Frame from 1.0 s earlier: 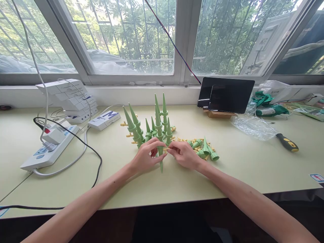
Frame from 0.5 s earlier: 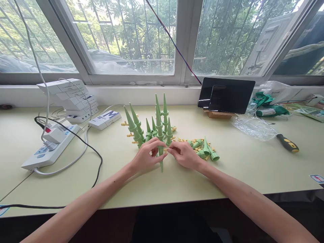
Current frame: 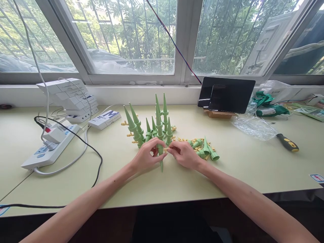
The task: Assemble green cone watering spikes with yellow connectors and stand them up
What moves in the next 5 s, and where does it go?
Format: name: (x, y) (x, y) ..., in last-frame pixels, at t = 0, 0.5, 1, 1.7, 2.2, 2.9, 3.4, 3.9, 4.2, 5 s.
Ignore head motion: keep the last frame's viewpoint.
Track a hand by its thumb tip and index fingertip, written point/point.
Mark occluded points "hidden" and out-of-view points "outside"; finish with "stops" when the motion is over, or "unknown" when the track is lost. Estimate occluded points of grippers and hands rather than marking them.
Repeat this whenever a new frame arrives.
green cone watering spike: (161, 155) (161, 155) (162, 150) (164, 146) (166, 150) (174, 115) (169, 114) (169, 115) (170, 118) (168, 119)
left hand: (166, 153)/(165, 149) (165, 151)/(166, 148) (158, 144)/(166, 141) (167, 153)/(167, 147) (168, 158)/(166, 153) (166, 156)/(164, 157) (165, 156)/(164, 159) stops
right hand: (169, 150)/(171, 155) (169, 149)/(171, 155) (170, 145)/(172, 151) (172, 141)/(173, 150) (169, 149)/(172, 152) (174, 110)/(176, 116) (167, 109)/(172, 116) (167, 110)/(173, 117) (167, 113)/(173, 119) (165, 114)/(172, 120)

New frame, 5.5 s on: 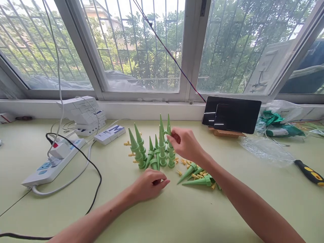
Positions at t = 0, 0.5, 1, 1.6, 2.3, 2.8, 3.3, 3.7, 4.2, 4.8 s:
left hand: (167, 179)/(163, 187) (168, 179)/(163, 187) (167, 177)/(162, 186) (166, 177)/(161, 185) (166, 176)/(161, 184) (168, 178)/(162, 186) (167, 175)/(162, 183) stops
right hand: (169, 137)/(176, 143) (167, 136)/(176, 142) (169, 132)/(178, 139) (170, 134)/(175, 137) (174, 131)/(178, 129) (187, 150)/(189, 154) (183, 165)/(185, 168) (181, 169)/(181, 171) (182, 165)/(183, 170) (178, 145)/(179, 144)

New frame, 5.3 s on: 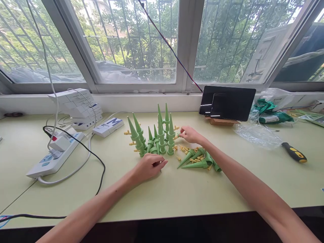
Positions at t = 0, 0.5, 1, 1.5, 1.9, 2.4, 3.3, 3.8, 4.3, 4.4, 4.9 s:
green cone watering spike: (179, 136) (190, 131) (185, 140) (169, 167) (167, 173) (165, 172) (167, 173) (168, 174) (167, 167) stops
left hand: (166, 162)/(161, 169) (166, 161)/(160, 169) (164, 161)/(155, 168) (166, 164)/(168, 159) (169, 169)/(172, 158) (168, 164)/(168, 160) (167, 162)/(164, 163) (168, 162)/(164, 164) (166, 158)/(164, 158) stops
right hand: (180, 134)/(181, 135) (194, 127)/(195, 129) (192, 137)/(193, 137) (173, 159)/(175, 159) (170, 162)/(171, 162) (169, 165)/(168, 160) (173, 160)/(173, 163) (176, 158)/(175, 163) (188, 143)/(186, 144) (186, 143)/(185, 144) (186, 145)/(186, 148)

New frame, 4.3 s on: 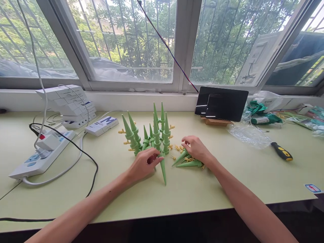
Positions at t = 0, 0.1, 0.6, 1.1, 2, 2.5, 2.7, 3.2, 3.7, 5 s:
green cone watering spike: (163, 167) (163, 167) (163, 169) (163, 169) (162, 166) (162, 165) (161, 164) (162, 160) (162, 163) (159, 166)
small yellow connector: hidden hidden hidden (180, 147) (181, 139) (169, 154) (169, 153) (166, 156) stops
right hand: (183, 143)/(182, 144) (182, 143)/(181, 144) (182, 144)/(182, 148) (183, 145)/(182, 149) (182, 143)/(178, 139) (170, 158)/(168, 155) (171, 156)/(168, 153) (169, 156)/(167, 156) (169, 157)/(166, 157) (166, 160)/(165, 161)

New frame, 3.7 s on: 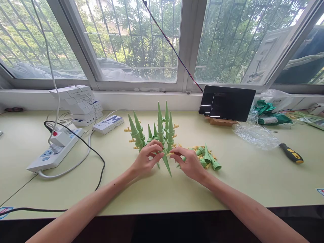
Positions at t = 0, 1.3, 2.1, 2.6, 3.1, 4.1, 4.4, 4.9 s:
left hand: (163, 154)/(163, 155) (163, 152)/(161, 151) (164, 154)/(165, 150) (164, 153)/(165, 148) (165, 153)/(164, 152) (165, 156)/(164, 157) (166, 157)/(164, 159) (165, 157)/(165, 160)
right hand: (172, 155)/(170, 155) (170, 159)/(169, 159) (172, 155)/(172, 159) (172, 155)/(173, 162) (172, 154)/(172, 160) (172, 155)/(177, 164) stops

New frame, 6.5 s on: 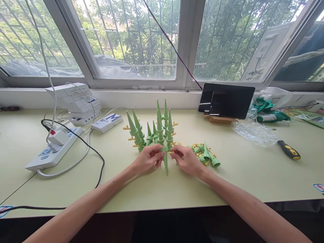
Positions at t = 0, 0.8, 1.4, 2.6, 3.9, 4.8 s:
right hand: (172, 154)/(170, 157) (172, 155)/(172, 160) (172, 155)/(173, 161) stops

